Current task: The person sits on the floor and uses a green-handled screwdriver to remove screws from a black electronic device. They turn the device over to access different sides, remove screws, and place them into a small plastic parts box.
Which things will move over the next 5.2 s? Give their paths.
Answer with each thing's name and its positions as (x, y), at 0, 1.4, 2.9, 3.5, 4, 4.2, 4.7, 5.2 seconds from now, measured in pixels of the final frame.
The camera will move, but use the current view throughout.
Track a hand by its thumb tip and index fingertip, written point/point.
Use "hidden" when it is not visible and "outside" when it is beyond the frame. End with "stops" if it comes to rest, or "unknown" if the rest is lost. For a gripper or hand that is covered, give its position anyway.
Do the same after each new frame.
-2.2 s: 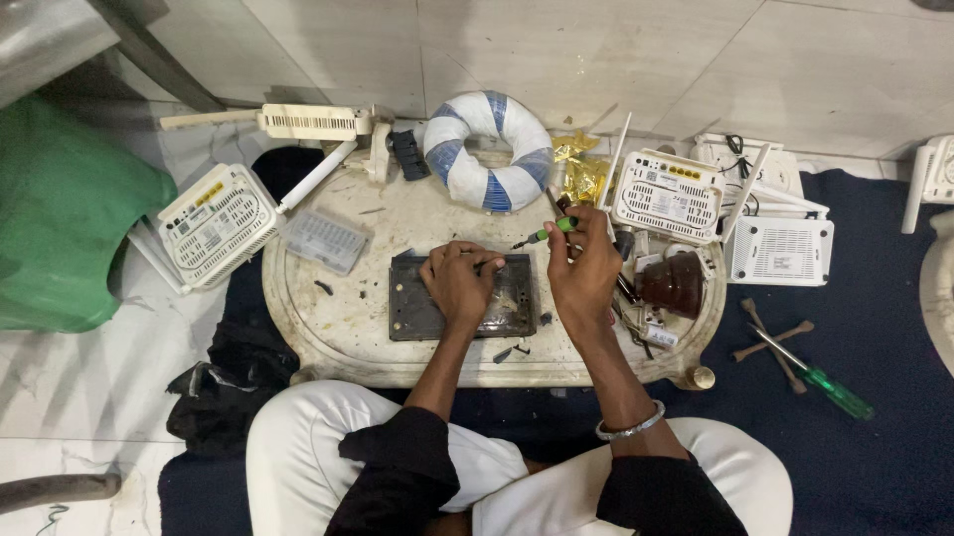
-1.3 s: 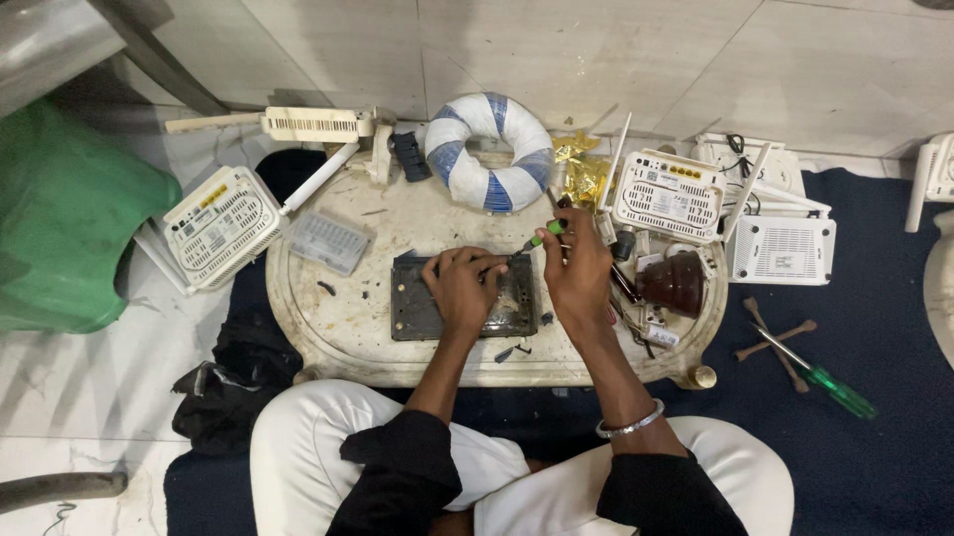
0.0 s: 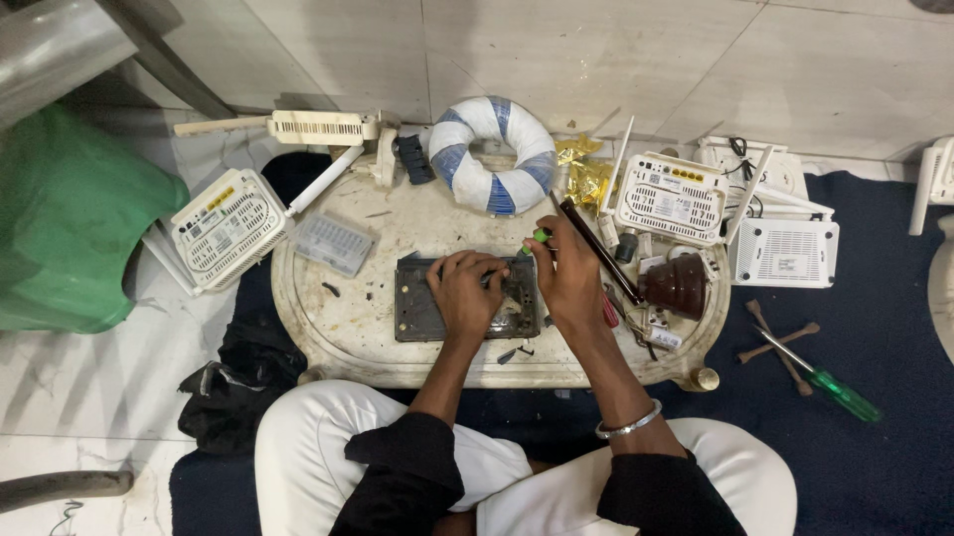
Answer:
small green-handled screwdriver: (537, 240) (524, 236) (516, 241) (517, 238) (517, 247) (519, 246) (519, 249) (527, 244)
right hand: (529, 241)/(543, 221) (518, 243)/(528, 226) (514, 246)/(516, 232) (511, 246)/(519, 226) (506, 249)/(514, 232) (508, 246)/(519, 226) (505, 252)/(514, 232) (513, 248)/(527, 230)

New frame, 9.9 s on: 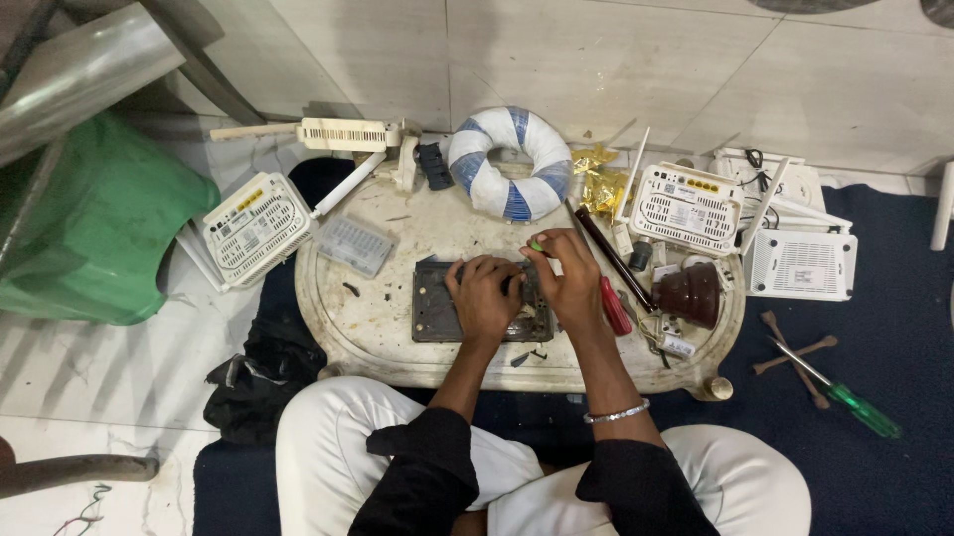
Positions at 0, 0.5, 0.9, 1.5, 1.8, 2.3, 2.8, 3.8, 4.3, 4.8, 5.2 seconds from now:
black electronic device: (483, 301) (483, 301) (483, 301) (483, 301) (483, 301) (483, 301) (483, 301) (482, 303) (479, 303) (507, 306) (535, 309)
left hand: (518, 277)/(515, 272) (518, 278)/(515, 273) (518, 276)/(515, 271) (517, 277)/(516, 272) (515, 278)/(514, 270) (516, 277)/(517, 272) (516, 276)/(515, 269) (492, 308)/(492, 281) (470, 290)/(467, 282) (448, 269)/(444, 270) (475, 281)/(474, 275)
right hand: (527, 248)/(540, 243) (529, 253)/(531, 237) (524, 253)/(533, 240) (526, 255)/(526, 241) (520, 259)/(521, 246) (520, 254)/(531, 245) (525, 249)/(541, 249) (524, 266)/(538, 206) (531, 260)/(559, 200) (520, 260)/(559, 200) (516, 259)/(550, 198)

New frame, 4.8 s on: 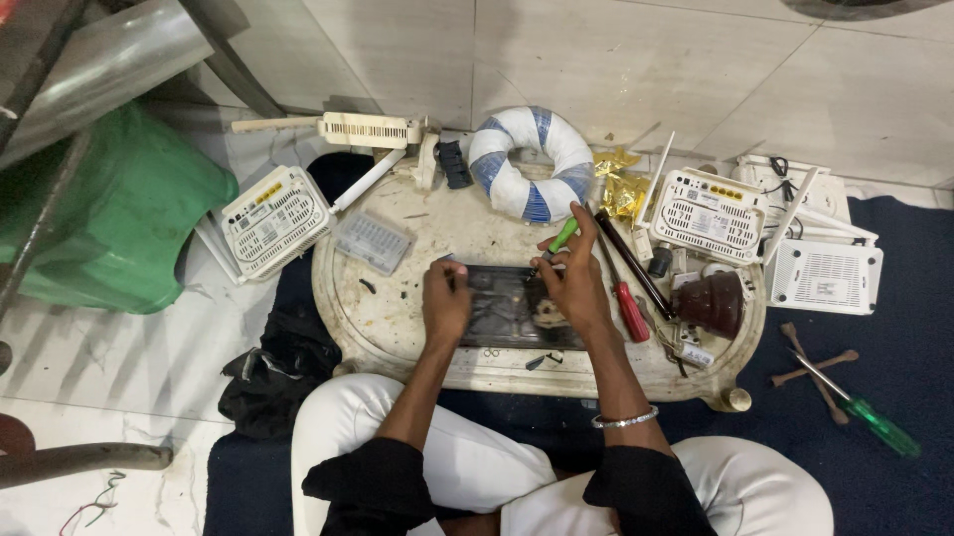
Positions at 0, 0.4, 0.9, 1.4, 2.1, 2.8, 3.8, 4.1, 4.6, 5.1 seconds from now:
small green-handled screwdriver: (559, 241) (553, 239) (562, 242) (571, 255) (567, 262) stops
black electronic device: (522, 308) (550, 312) (549, 313) (548, 314) (545, 313) stops
left hand: (463, 269)/(459, 270) (490, 282)/(489, 276) (500, 279)/(499, 273) (500, 285)/(500, 279) (495, 282)/(493, 276) (490, 280)/(490, 273) (493, 294)/(498, 281) (486, 282)/(489, 280) (479, 296)/(490, 282) (479, 292)/(487, 281)
right hand: (537, 262)/(579, 203) (533, 261)/(571, 201) (538, 260)/(586, 209) (550, 260)/(601, 231) (548, 262)/(594, 246) stops

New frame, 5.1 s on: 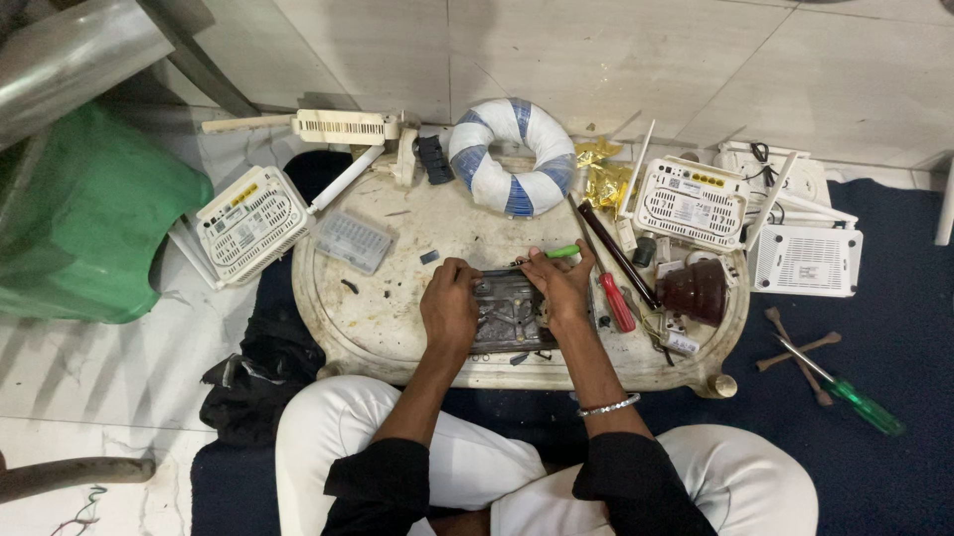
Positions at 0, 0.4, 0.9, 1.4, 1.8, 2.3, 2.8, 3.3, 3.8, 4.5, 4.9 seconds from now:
small green-handled screwdriver: (552, 255) (552, 253) (551, 255) (546, 250) (532, 241) (513, 249) (509, 253) (508, 254) (499, 258) stops
left hand: (466, 289)/(475, 277) (468, 290)/(478, 275) (472, 288)/(482, 276) (477, 283)/(481, 277) (487, 287)/(483, 279) (487, 290)/(483, 280) (485, 287)/(482, 279) (485, 287)/(482, 280) (483, 287)/(476, 278) (482, 280)/(483, 277) (483, 278)/(482, 276)
right hand: (533, 254)/(575, 240) (532, 254)/(574, 240) (533, 254)/(576, 240) (525, 258)/(576, 229) (508, 258)/(556, 210) (497, 265)/(529, 222) (492, 268)/(521, 225) (492, 268)/(522, 225) (485, 276)/(505, 230) (500, 261)/(498, 235) (496, 260)/(495, 248)

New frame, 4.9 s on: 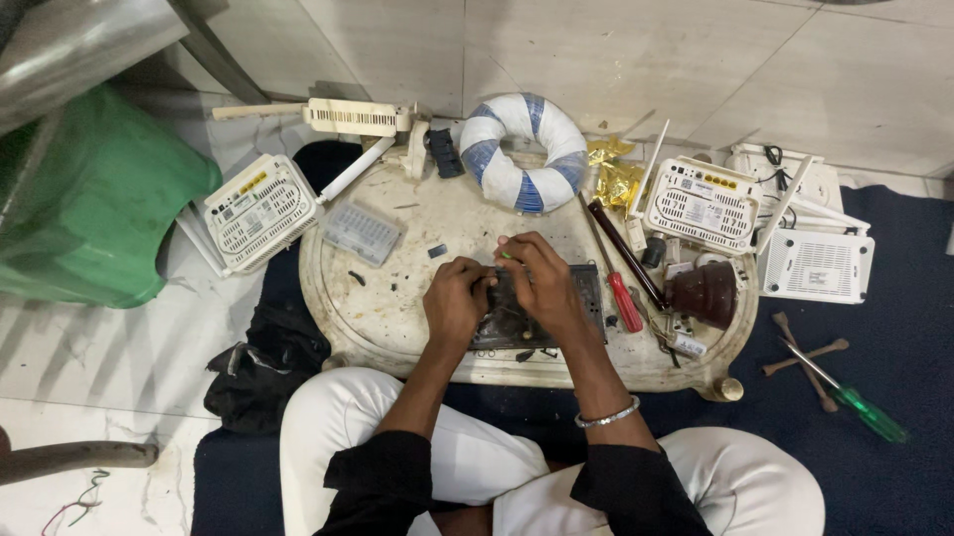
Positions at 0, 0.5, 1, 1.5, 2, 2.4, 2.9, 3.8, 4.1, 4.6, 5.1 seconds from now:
small green-handled screwdriver: (504, 256) (498, 255) (505, 254) (548, 233) (556, 229) stops
black electronic device: (535, 307) (535, 307) (533, 304) (531, 307) (525, 295) stops
left hand: (490, 276)/(489, 274) (487, 277)/(489, 273) (482, 280)/(492, 278) (507, 296)/(512, 294) (517, 300)/(520, 294) (518, 302)/(519, 295) (513, 302)/(517, 295) (506, 288)/(509, 285) (441, 273)/(437, 274) (459, 294)/(448, 267) (456, 295)/(417, 255)
right hand: (505, 259)/(504, 246) (503, 257)/(492, 236) (500, 260)/(506, 238) (543, 228)/(559, 208) (547, 226)/(565, 205) (546, 229)/(561, 207) (545, 229)/(560, 207) (552, 229)/(572, 208) (560, 230)/(575, 209) (556, 231)/(569, 210) (555, 229)/(564, 211)

